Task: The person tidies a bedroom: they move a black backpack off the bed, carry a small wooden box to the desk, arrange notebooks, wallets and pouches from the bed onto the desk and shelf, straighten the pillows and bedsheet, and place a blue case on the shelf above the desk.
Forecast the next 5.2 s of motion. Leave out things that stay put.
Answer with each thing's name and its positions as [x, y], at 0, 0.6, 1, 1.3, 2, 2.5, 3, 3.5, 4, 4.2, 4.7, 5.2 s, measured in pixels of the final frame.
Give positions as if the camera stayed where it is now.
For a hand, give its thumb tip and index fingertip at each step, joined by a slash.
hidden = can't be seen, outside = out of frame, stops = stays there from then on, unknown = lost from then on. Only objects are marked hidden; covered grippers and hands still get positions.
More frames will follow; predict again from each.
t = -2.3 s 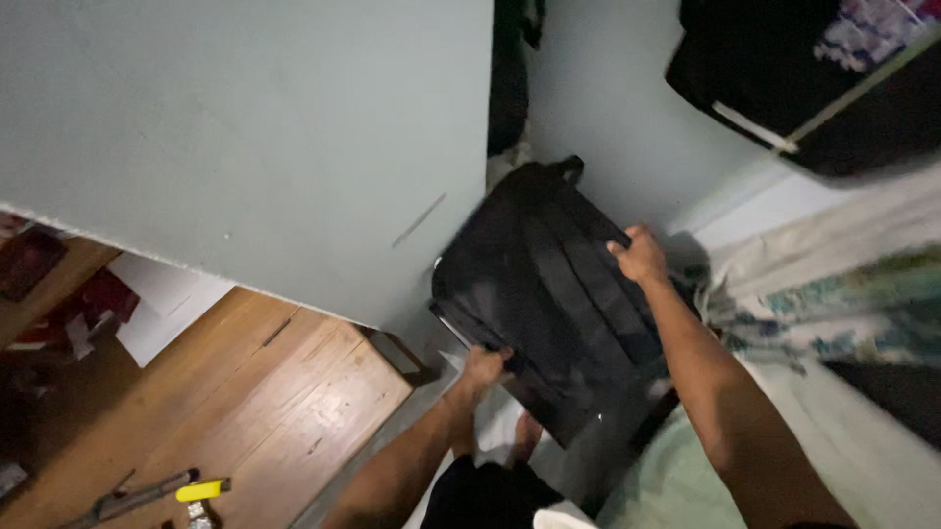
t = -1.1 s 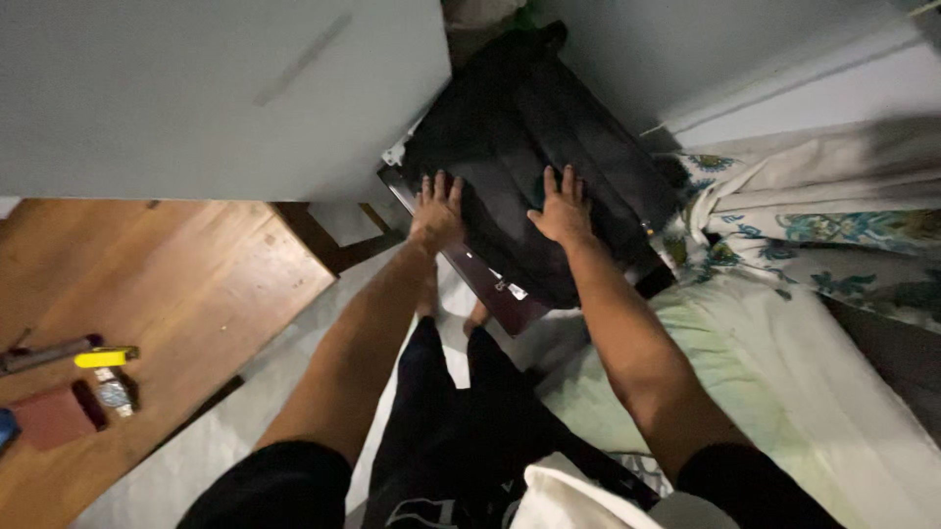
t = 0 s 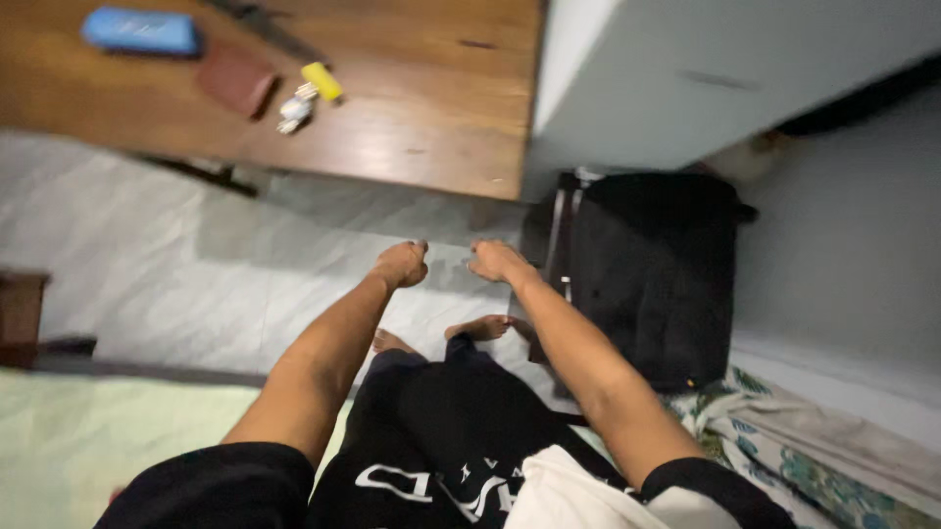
left hand: [420, 265]/[424, 247] [256, 355]/[259, 345] [155, 404]/[155, 397] [125, 464]/[124, 462] outside outside outside outside outside outside outside outside
right hand: [464, 263]/[468, 245] [287, 309]/[286, 293] [168, 356]/[167, 347] [84, 422]/[86, 416] outside outside outside outside outside outside outside outside

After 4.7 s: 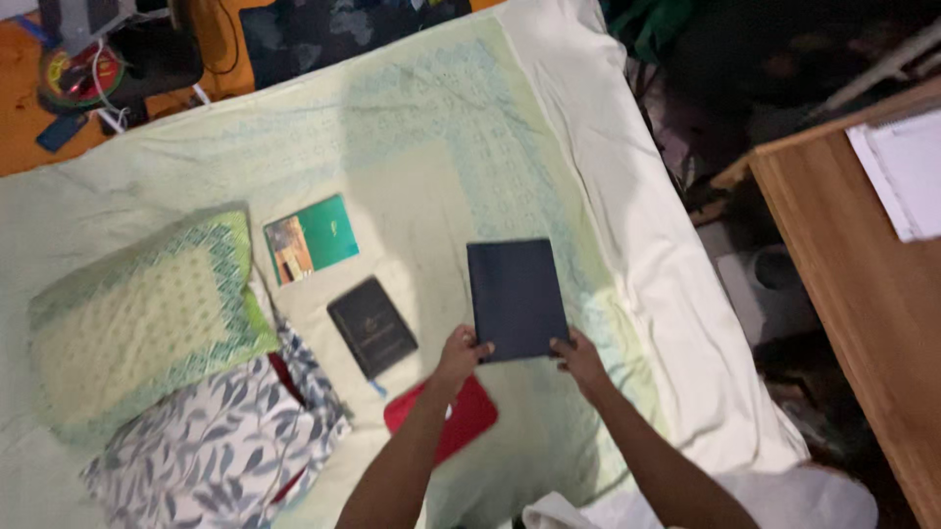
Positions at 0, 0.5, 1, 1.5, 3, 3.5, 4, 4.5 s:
navy blue notebook: [518, 298] [543, 356] [664, 443] [835, 449] [791, 264] [783, 223] [788, 208] [787, 197]
left hand: [495, 344]/[483, 335] [514, 425]/[504, 400] [636, 520]/[630, 485] [812, 508]/[795, 479] [782, 301]/[765, 294] [775, 258]/[759, 258] [785, 245]/[762, 236] [823, 325]/[828, 316]
right hand: [553, 340]/[557, 324] [590, 418]/[592, 388] [720, 514]/[718, 478] outside/[927, 487] [870, 282]/[874, 250] [860, 250]/[865, 244] [890, 230]/[887, 232] [879, 282]/[844, 286]

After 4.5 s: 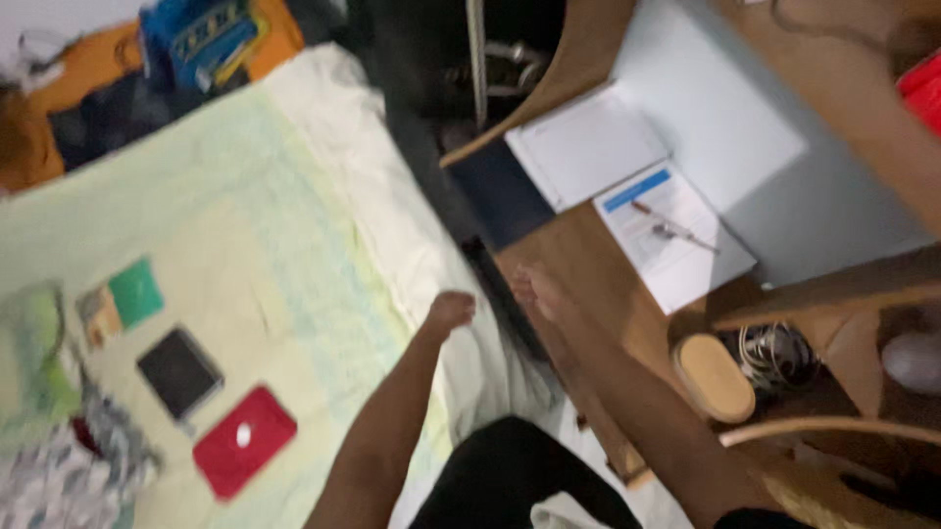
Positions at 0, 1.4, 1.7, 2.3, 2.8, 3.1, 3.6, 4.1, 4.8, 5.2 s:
black book with gold lettering: [179, 372] [179, 372] [179, 372] [179, 372] [182, 377] [177, 381] [188, 402] [296, 438] [514, 523] [594, 443]
left hand: [478, 293]/[484, 285] [193, 508]/[203, 504] [162, 471]/[170, 470] [114, 410]/[106, 416] [132, 379]/[131, 392] [140, 377]/[146, 378] [154, 407]/[157, 401] [273, 437]/[277, 423] [498, 499]/[490, 470] [565, 423]/[564, 410]
right hand: [510, 251]/[504, 259] [203, 501]/[218, 494] [180, 452]/[189, 455] [144, 383]/[164, 381] [148, 368]/[182, 350] [145, 371]/[174, 371] [179, 392]/[197, 393] [308, 437]/[322, 439] [548, 526]/[538, 510] [624, 428]/[621, 421]

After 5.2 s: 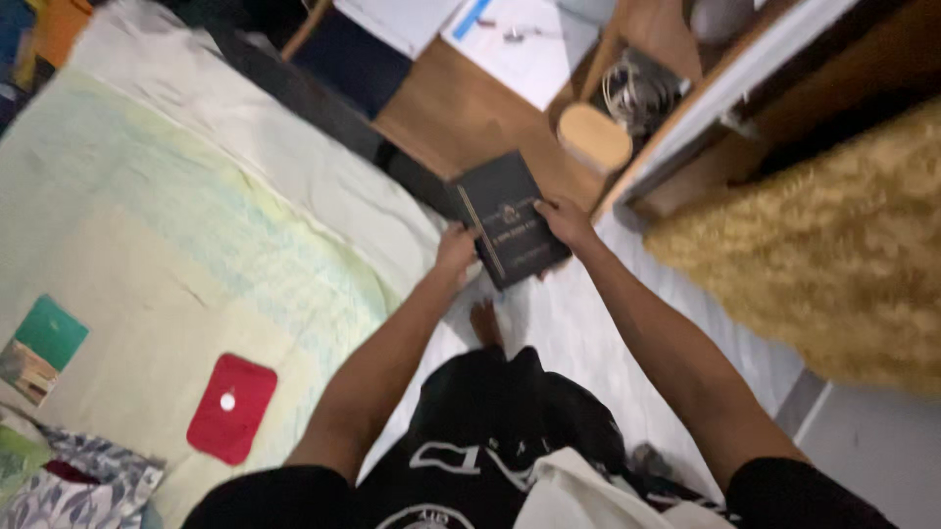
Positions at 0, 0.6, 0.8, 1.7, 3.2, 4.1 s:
black book with gold lettering: [509, 219] [502, 169] [492, 166] [441, 141] stops
left hand: [482, 219]/[481, 215] [482, 185]/[482, 191] [473, 181]/[467, 193] [421, 150]/[415, 163] [319, 460]/[326, 456] [190, 458]/[202, 453]
right hand: [529, 196]/[530, 200] [509, 147]/[514, 135] [495, 149]/[495, 138] [447, 129]/[455, 116] [357, 412]/[371, 408] [232, 423]/[254, 413]

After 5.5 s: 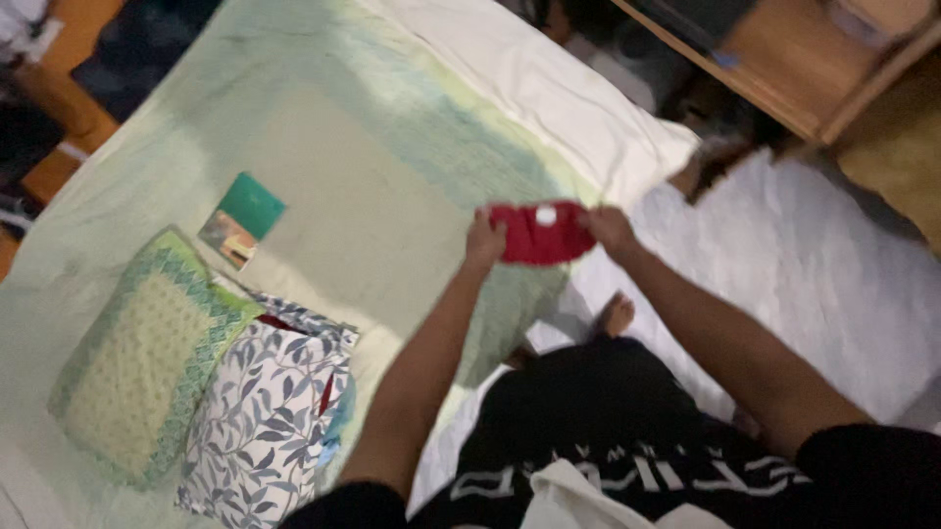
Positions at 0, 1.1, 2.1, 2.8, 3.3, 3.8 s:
red pouch with white dot: [538, 234] [801, 101] [775, 86] [801, 59] [810, 40] [810, 40]
left hand: [507, 214]/[493, 200] [789, 61]/[789, 57] [742, 50]/[738, 47] [761, 75]/[775, 44] [721, 119]/[726, 99] [621, 227]/[609, 224]
right hand: [570, 213]/[574, 226] [824, 134]/[829, 139] [800, 118]/[792, 126] [787, 125]/[802, 91] [778, 112]/[782, 90] [691, 206]/[678, 196]

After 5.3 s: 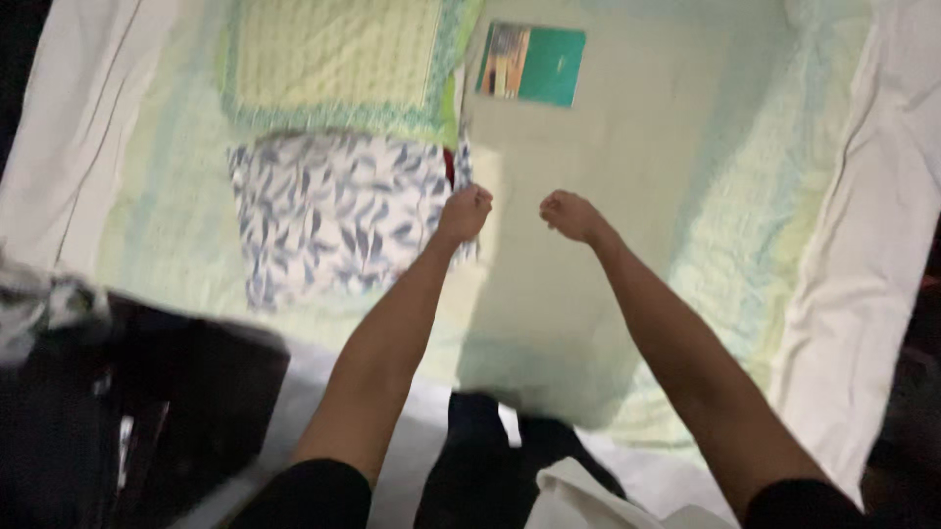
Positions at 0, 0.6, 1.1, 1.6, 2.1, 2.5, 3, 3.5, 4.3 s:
green spiral notebook: [531, 63] [531, 63] [536, 76] [539, 75] [576, 253] [642, 412] outside outside outside
left hand: [495, 193]/[495, 191] [515, 112]/[515, 116] [511, 111]/[518, 110] [481, 179]/[483, 177] [545, 244]/[539, 206] [627, 372]/[628, 372] outside/[838, 514] outside outside
right hand: [531, 207]/[535, 206] [566, 112]/[590, 114] [566, 96]/[567, 107] [565, 96]/[567, 95] [663, 251]/[650, 255] [756, 457]/[731, 441] outside outside outside

